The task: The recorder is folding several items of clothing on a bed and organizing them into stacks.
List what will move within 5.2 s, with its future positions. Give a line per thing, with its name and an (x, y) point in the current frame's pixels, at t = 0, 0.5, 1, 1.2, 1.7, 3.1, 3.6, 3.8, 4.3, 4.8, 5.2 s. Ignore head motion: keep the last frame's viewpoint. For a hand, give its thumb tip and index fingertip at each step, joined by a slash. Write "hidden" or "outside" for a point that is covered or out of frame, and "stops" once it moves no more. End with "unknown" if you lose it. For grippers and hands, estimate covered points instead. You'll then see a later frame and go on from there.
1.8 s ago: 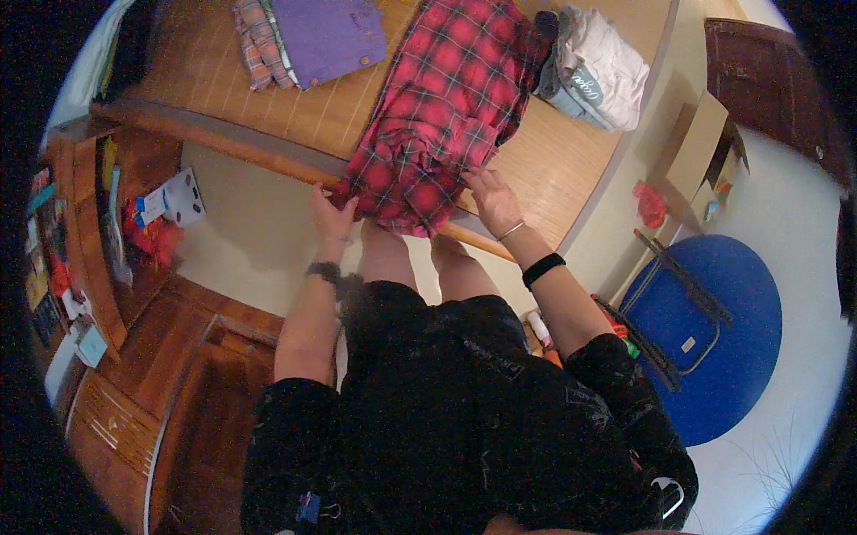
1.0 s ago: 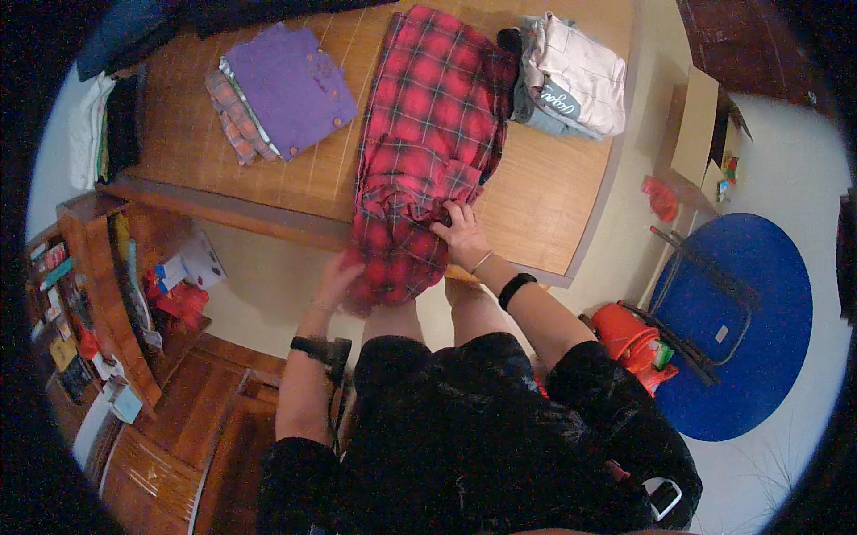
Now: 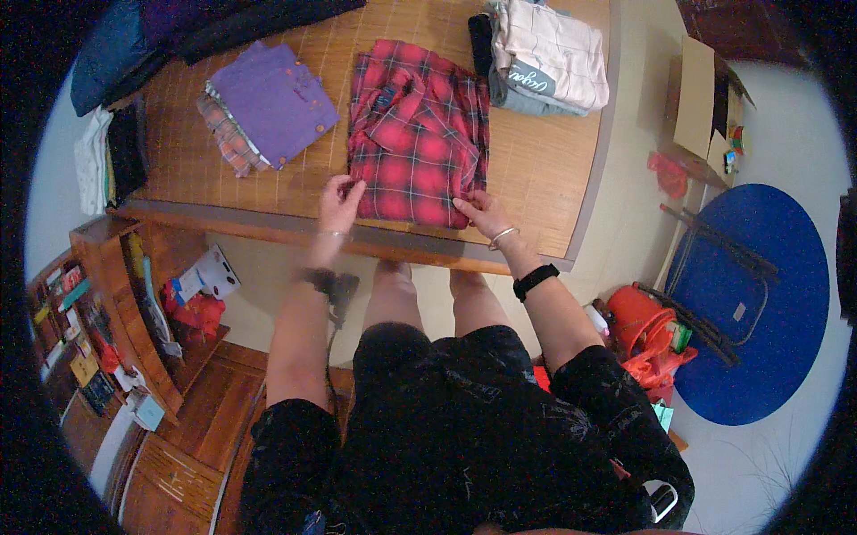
red plaid garment: (419, 136) (416, 140) (420, 168) (423, 173) (420, 153) (528, 55) (536, 69) (543, 74) (543, 82) stops
purple buttoned garment: (273, 103) (273, 103) (273, 103) (273, 103) (273, 103) (273, 103) (273, 103) (273, 103) (273, 103) (278, 115) (264, 124)
left hand: (360, 179)/(347, 174) (347, 217)/(367, 168) (359, 230)/(376, 200) (367, 210)/(370, 195) (374, 153)/(367, 147) (492, 74)/(477, 44) (488, 96)/(480, 71) (477, 117)/(463, 110) (262, 156)/(247, 154) (276, 139)/(257, 145) (286, 138)/(279, 144)
right hand: (457, 199)/(464, 194) (455, 233)/(445, 195) (478, 240)/(475, 213) (490, 207)/(493, 192) (473, 161)/(483, 154) (575, 68)/(592, 48) (489, 69)/(516, 29) (494, 75)/(520, 34) (532, 82)/(541, 47) (533, 173)/(534, 156) (488, 211)/(486, 197)

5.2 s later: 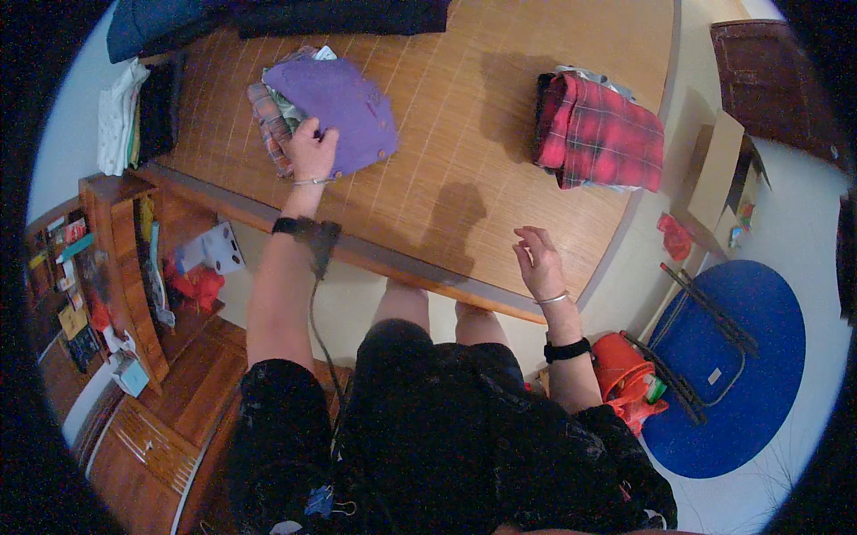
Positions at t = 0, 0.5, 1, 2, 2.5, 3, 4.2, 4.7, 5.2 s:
purple buttoned garment: (335, 112) (445, 221) (460, 226) (466, 219) (473, 233) (477, 249) (514, 331) (519, 404) outside
left hand: (339, 128)/(329, 132) (431, 255)/(428, 249) (400, 205)/(396, 191) (476, 244)/(475, 243) (471, 255)/(487, 246) (445, 211)/(450, 205) (108, 197)/(112, 176) (111, 232)/(116, 215) (172, 191)/(175, 178)
right hand: (524, 242)/(525, 229) (507, 248)/(512, 230) (501, 215)/(515, 199) (490, 272)/(487, 261) (490, 275)/(490, 264) (492, 273)/(491, 264) (766, 263)/(767, 245) (756, 281)/(759, 266) (660, 494)/(646, 483)

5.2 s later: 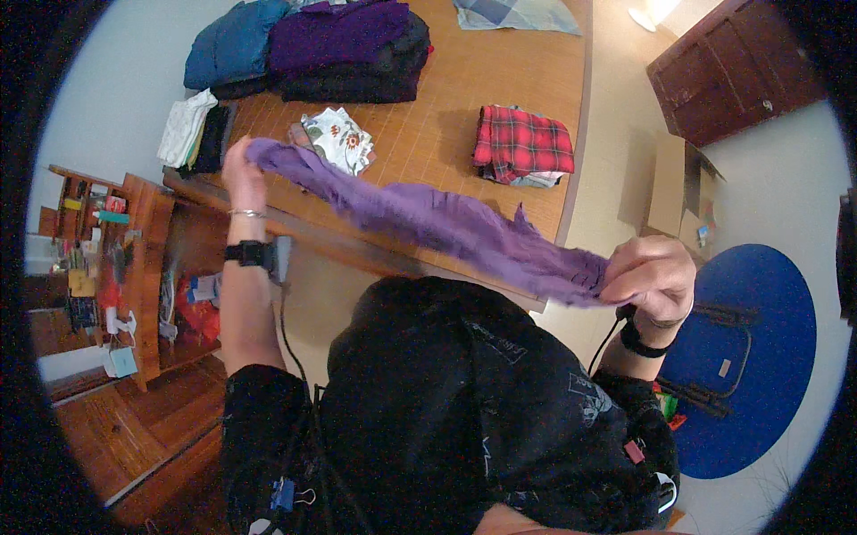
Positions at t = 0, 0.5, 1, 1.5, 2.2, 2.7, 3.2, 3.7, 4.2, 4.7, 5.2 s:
purple buttoned garment: (428, 223) (457, 207) (449, 199) (452, 195) (454, 195) (443, 133) (450, 275) (411, 122) (412, 138) (425, 212) (433, 202)
left hand: (244, 142)/(248, 135) (442, 127)/(450, 95) (450, 140)/(463, 102) (399, 193)/(402, 184) (380, 196)/(380, 191) (294, 120)/(294, 111) (276, 278)/(275, 247) (283, 59)/(286, 52) (286, 157)/(287, 147) (355, 264)/(355, 259) (358, 241)/(359, 238)
right hand: (636, 281)/(615, 282) (499, 166)/(491, 156) (472, 145)/(479, 128) (488, 148)/(503, 142) (513, 134)/(521, 136) (577, 85)/(577, 84) (632, 260)/(626, 242) (538, 30)/(542, 41) (543, 111)/(545, 110) (499, 251)/(503, 252) (499, 218)/(505, 222)

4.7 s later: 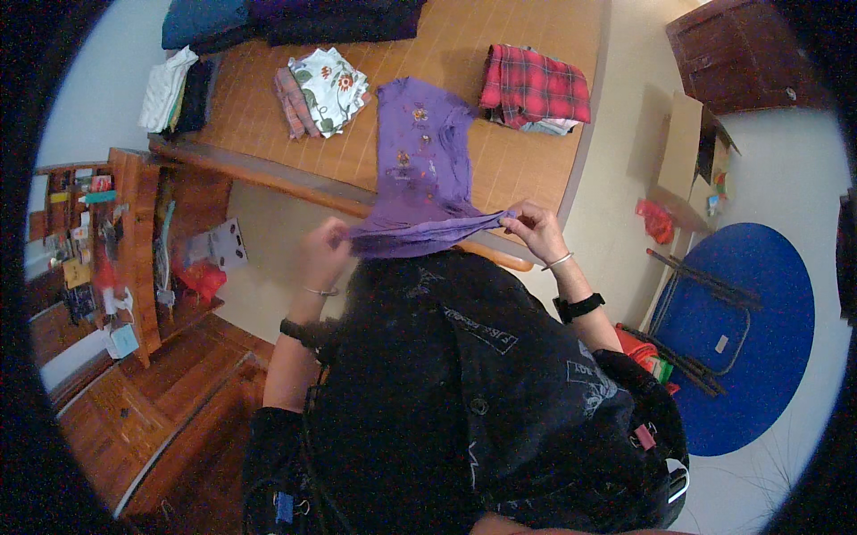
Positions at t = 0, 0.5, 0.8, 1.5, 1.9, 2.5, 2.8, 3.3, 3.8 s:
purple buttoned garment: (423, 174) (433, 163) (431, 152) (435, 153) (426, 126) (428, 165) (432, 151) (423, 159) (525, 101)
left hand: (346, 234)/(346, 227) (350, 207)/(350, 203) (359, 141)/(358, 144) (403, 140)/(397, 141) (390, 121)/(390, 119) (380, 197)/(379, 182) (383, 165)/(381, 159) (399, 153)/(396, 151) (482, 88)/(478, 83)
right hand: (505, 218)/(510, 219) (506, 181)/(512, 186) (496, 120)/(501, 124) (476, 134)/(484, 135) (469, 114)/(468, 110) (483, 191)/(484, 177) (481, 162)/(483, 155) (473, 167)/(483, 160) (583, 119)/(585, 117)

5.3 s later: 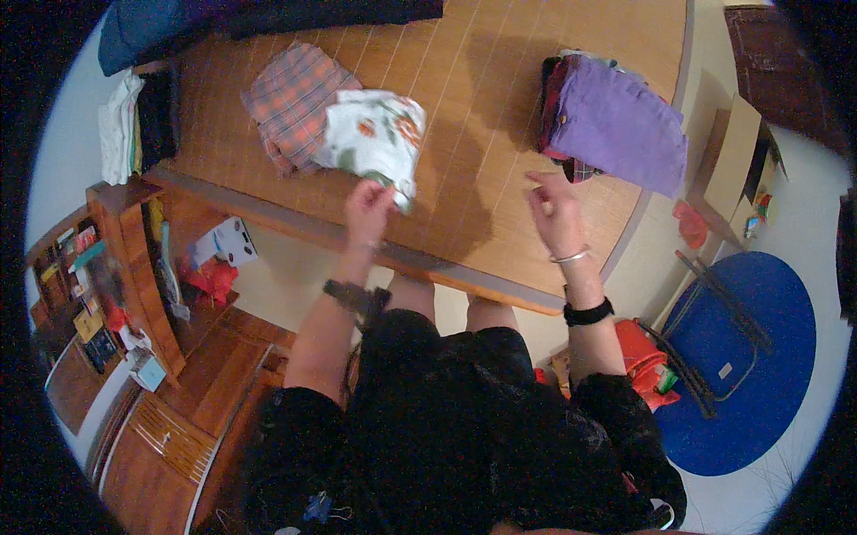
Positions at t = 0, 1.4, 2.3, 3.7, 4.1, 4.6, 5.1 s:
white floral garment: (375, 139) (417, 189) (414, 194) (392, 207) (406, 212) (442, 228) (433, 238)
left hand: (389, 184)/(386, 189) (391, 196)/(394, 195) (380, 197)/(379, 191) (352, 223)/(346, 215) (373, 191)/(354, 171) (400, 181)/(400, 169) (381, 202)/(375, 192)
right hand: (537, 189)/(537, 174) (438, 207)/(441, 199) (445, 188)/(445, 191) (402, 266)/(390, 250) (430, 195)/(426, 178) (430, 171)/(419, 153) (467, 174)/(465, 163)

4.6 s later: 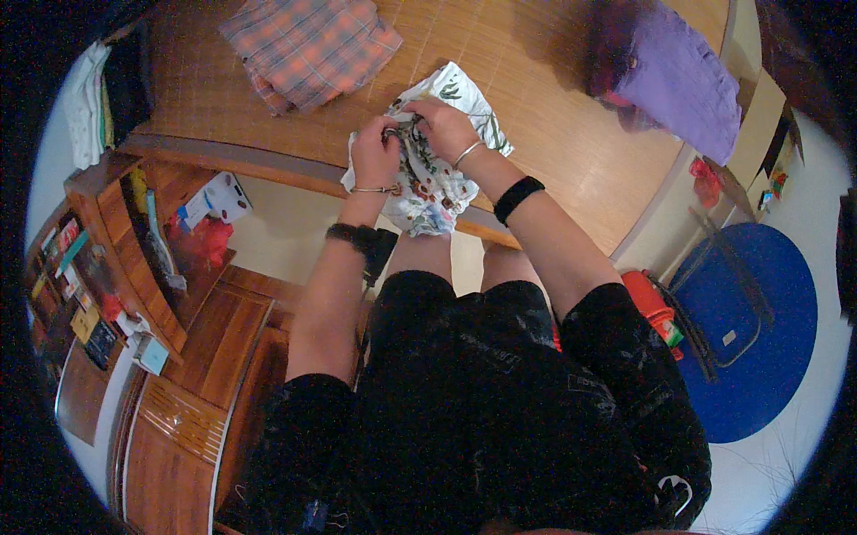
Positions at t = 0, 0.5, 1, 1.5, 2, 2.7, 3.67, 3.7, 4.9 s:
white floral garment: (431, 158) (421, 162) (417, 180) (424, 176) (407, 190) (419, 200) (395, 228) (395, 227) (424, 268)
left hand: (391, 133)/(391, 121) (373, 152)/(368, 141) (284, 163)/(276, 159) (245, 146)/(240, 144) (102, 189)/(93, 179) (235, 162)/(238, 150) (234, 159)/(226, 160) (235, 160)/(226, 161) (414, 204)/(412, 159)
right hand: (419, 123)/(409, 107) (453, 120)/(451, 111) (570, 152)/(569, 140) (604, 158)/(605, 146) (738, 170)/(733, 137) (616, 186)/(604, 176) (574, 264)/(564, 256) (575, 265)/(563, 257) (453, 231)/(441, 217)

